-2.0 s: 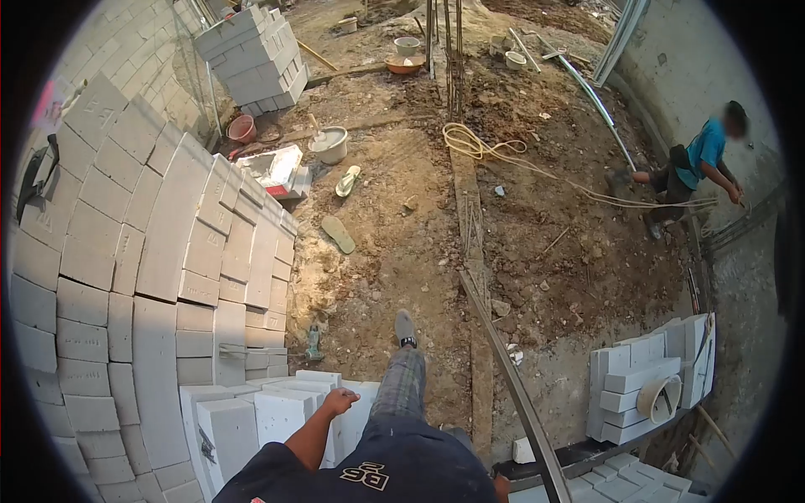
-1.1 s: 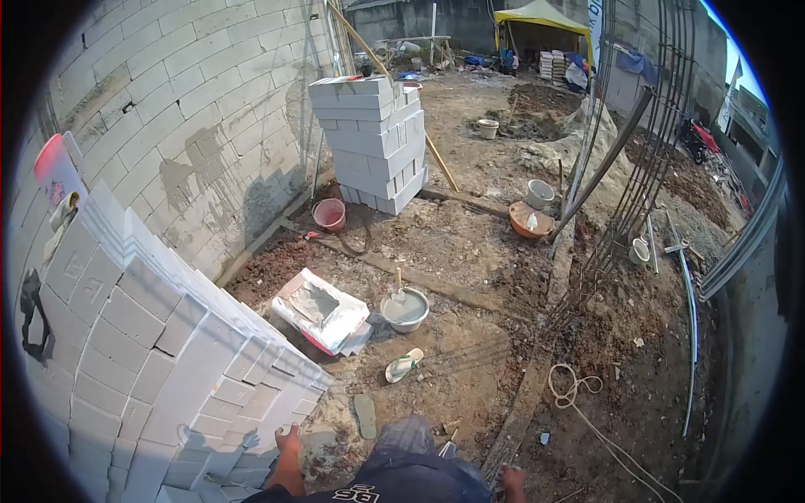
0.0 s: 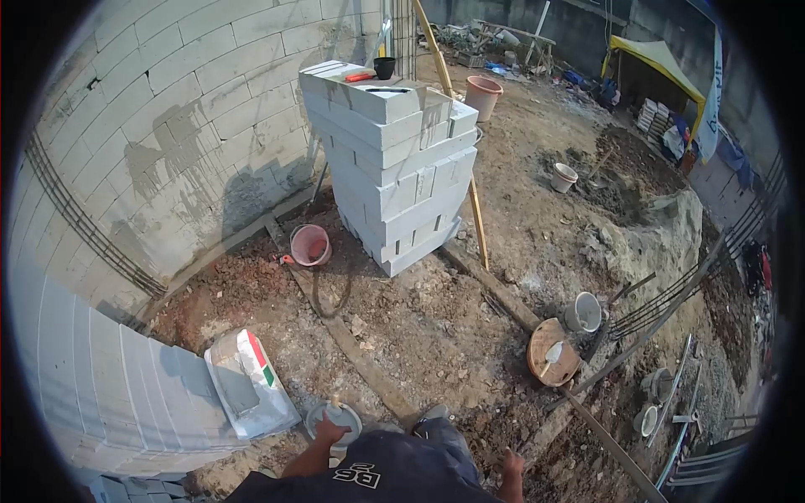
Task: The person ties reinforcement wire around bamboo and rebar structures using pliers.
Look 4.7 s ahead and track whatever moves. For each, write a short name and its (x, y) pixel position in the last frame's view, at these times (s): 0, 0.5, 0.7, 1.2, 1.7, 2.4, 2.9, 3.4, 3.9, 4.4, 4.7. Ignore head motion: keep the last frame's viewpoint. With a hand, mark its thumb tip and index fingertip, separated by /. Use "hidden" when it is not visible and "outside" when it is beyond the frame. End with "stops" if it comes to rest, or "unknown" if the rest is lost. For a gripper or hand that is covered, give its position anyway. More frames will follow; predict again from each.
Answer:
thin dark blade: (387, 89) (387, 89) (387, 89) (387, 89) (387, 89) (387, 89) (387, 89) (321, 173) (259, 425) hidden hidden
left hand: (344, 425)/(321, 408) (395, 138)/(362, 135) (395, 128)/(364, 126) (424, 278)/(413, 286) (479, 399)/(481, 406) (403, 373)/(401, 379) (420, 338)/(420, 344) (374, 362)/(380, 372) (412, 388)/(419, 397) (380, 368)/(391, 377) (357, 369)/(369, 381)
right hand: (506, 448)/(507, 452) (522, 290)/(521, 297) (459, 222)/(460, 225) (447, 219)/(444, 217) (461, 251)/(462, 256) (504, 264)/(507, 268) (439, 116)/(436, 110) (341, 179)/(343, 180) (260, 422)/(265, 425) (297, 356)/(295, 350) (346, 285)/(351, 287)

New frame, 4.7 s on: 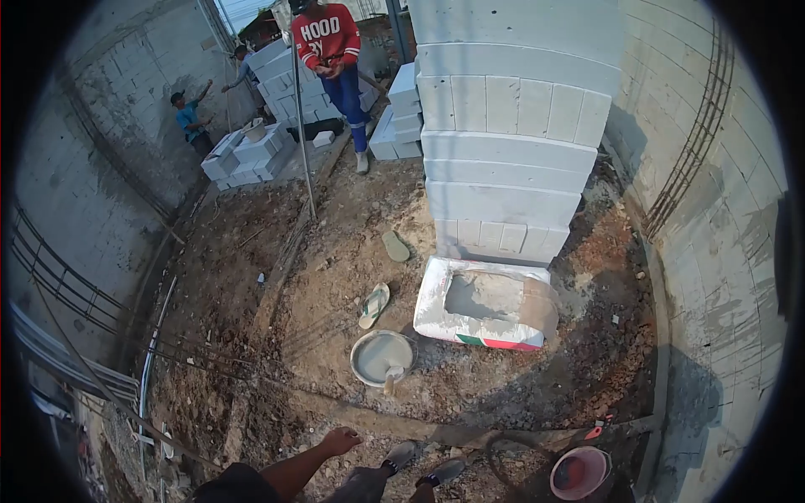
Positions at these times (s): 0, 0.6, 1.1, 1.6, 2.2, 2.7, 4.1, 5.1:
U-shaped bundle of tie wire: (492, 448) (493, 437) (496, 475) outside hidden hidden hidden hidden
left hand: (363, 441)/(353, 435) (380, 465)/(375, 466) (397, 464)/(395, 458) outside unknown
right hand: (476, 496)/(472, 497) (483, 443)/(495, 450) (479, 472)/(492, 473) outside unknown

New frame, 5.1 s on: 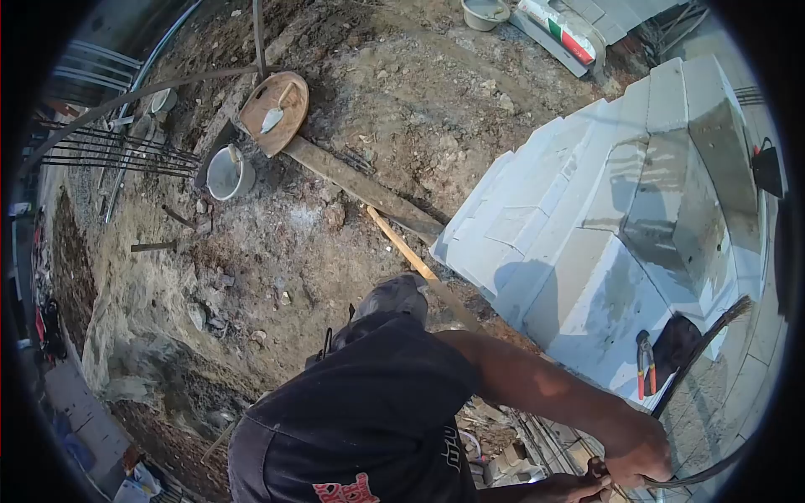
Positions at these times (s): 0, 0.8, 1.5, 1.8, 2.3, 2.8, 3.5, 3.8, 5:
U-shaped bundle of tie wire: (657, 482) (682, 463) (625, 376) (619, 398) stops
left hand: (632, 484)/(642, 472) (687, 469)/(694, 462) (606, 396)/(634, 388) (590, 459)/(605, 458) outside/(456, 501) outside/(510, 499) outside outside unknown
right hand: (617, 455)/(624, 446) outside outside outside outside outside outside outside unknown

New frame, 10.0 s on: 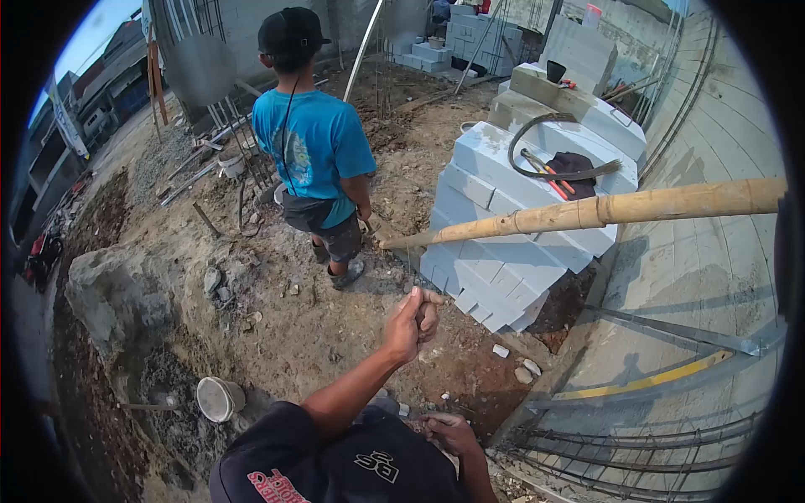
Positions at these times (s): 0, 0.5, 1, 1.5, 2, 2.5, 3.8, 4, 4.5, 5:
thin strands of tie wire: (423, 346) (428, 390) (410, 360) (410, 366) (389, 309) (395, 317) (421, 320) (425, 324) (465, 359) (513, 382)
left hand: (413, 288)/(438, 302) (220, 155)/(184, 149) (387, 306)/(392, 300) (376, 252)/(420, 265) (370, 234)/(392, 246) (377, 231)/(390, 238) (385, 229)/(398, 238) (393, 232)/(406, 242) (467, 256)/(477, 268) (529, 294)/(534, 305)
right hand: (430, 422)/(422, 418) (422, 382)/(420, 381) (415, 363)/(412, 362) (414, 377)/(408, 377) (405, 380)/(400, 381) (417, 393)/(414, 394) (439, 396)/(438, 394) (438, 399)/(437, 396) (447, 432)/(441, 431) (501, 457)/(492, 457)

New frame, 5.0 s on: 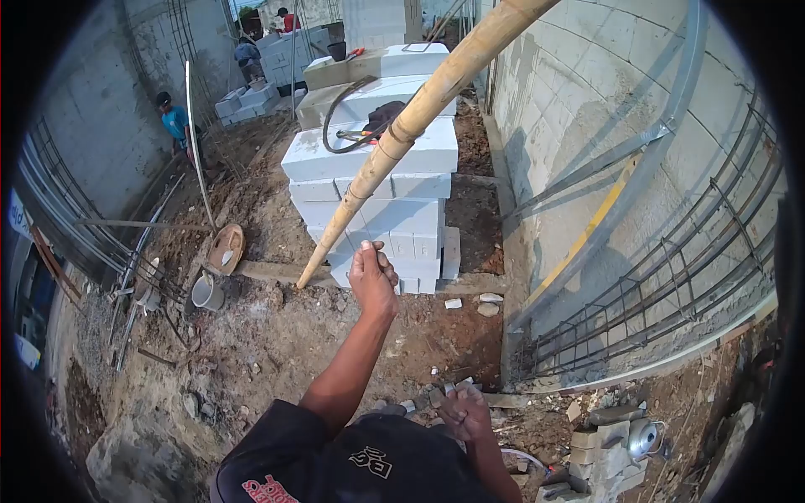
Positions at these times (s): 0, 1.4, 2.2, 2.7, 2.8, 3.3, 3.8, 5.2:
thin strands of tie wire: (409, 321) (346, 353) (316, 347) (317, 342) (314, 342) (304, 348) (299, 333) (297, 314)
left hand: (365, 242)/(380, 248) (332, 333)/(334, 328) (293, 329)/(296, 330) (293, 326)/(295, 329) (288, 323)/(291, 327) (281, 317)/(283, 320) (266, 308)/(268, 315) (247, 294)/(248, 300)
right hand: (461, 391)/(452, 396) (359, 374)/(358, 381) (335, 358)/(340, 365) (334, 356)/(337, 361) (336, 358)/(331, 368) (326, 374)/(333, 373) (335, 351)/(336, 354) (366, 344)/(361, 350)

